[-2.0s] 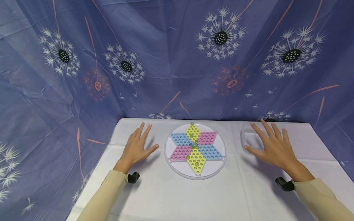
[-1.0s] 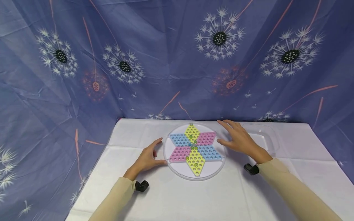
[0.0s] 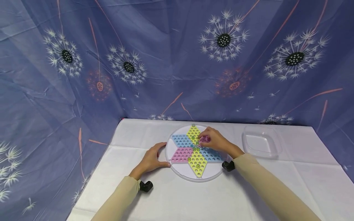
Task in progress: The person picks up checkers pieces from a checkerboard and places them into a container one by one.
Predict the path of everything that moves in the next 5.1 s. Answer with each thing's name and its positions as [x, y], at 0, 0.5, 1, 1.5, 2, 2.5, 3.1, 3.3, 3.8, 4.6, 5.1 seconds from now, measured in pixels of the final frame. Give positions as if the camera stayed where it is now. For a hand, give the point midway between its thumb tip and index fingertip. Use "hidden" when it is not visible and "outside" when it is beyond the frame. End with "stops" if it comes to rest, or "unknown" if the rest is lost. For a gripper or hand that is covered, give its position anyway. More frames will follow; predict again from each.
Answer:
green glass marble: [197, 143] [197, 143] [198, 143] [198, 143] [200, 135] [201, 127] [204, 125] [207, 125] [225, 126] [256, 130] [254, 132]
right hand: [202, 142] [200, 144] [200, 144] [201, 144] [203, 137] [204, 129] [207, 127] [210, 127] [228, 127] [260, 131] [258, 133]

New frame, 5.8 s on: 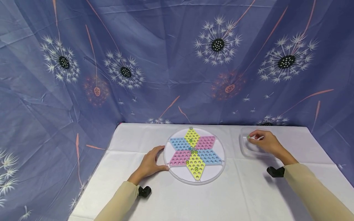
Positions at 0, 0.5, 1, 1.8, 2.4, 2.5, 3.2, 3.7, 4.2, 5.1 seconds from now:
green glass marble: [248, 138] [248, 137] [246, 144] stops
right hand: [251, 139] [251, 138] [251, 135] [250, 131] [246, 128] [244, 129] [223, 135] [212, 141] [202, 148] [198, 164]

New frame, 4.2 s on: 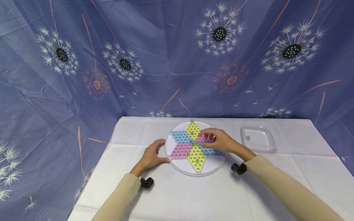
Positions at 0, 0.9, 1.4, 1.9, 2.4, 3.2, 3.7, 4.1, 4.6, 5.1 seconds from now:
yellow-green glass marble: [197, 161] [197, 161] [197, 161] [197, 161] [197, 161] [196, 147] [196, 137] [199, 135] [217, 129] [242, 125]
right hand: [203, 142] [199, 157] [201, 162] [201, 163] [201, 162] [199, 148] [200, 138] [203, 136] [221, 130] [245, 126]

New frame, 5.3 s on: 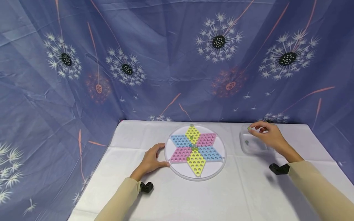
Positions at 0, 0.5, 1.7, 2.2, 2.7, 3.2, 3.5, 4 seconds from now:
yellow-green glass marble: [249, 129] [255, 128] [250, 133] [247, 140] stops
right hand: [253, 130] [259, 128] [252, 133] [254, 132] [252, 129] [245, 125] [238, 122] [223, 124]

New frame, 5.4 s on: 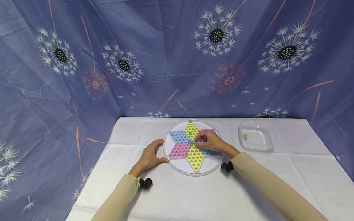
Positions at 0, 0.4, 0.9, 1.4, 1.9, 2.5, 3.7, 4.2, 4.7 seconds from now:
green glass marble: [195, 144] [195, 145] [195, 144] [195, 145] [194, 137] [193, 128] [213, 124] [235, 122] [249, 122]
right hand: [199, 144] [199, 146] [199, 146] [199, 146] [197, 138] [196, 129] [217, 125] [239, 124] [253, 124]

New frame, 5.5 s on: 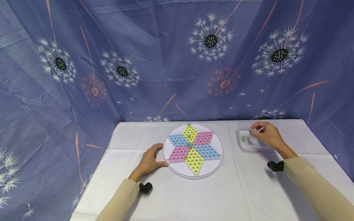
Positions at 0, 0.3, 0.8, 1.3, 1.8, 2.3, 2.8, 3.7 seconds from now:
green glass marble: [250, 130] [250, 131] [248, 137] hidden hidden hidden hidden hidden
right hand: [254, 130] [254, 132] [253, 131] [253, 128] [248, 126] [236, 126] [221, 129] [199, 135]

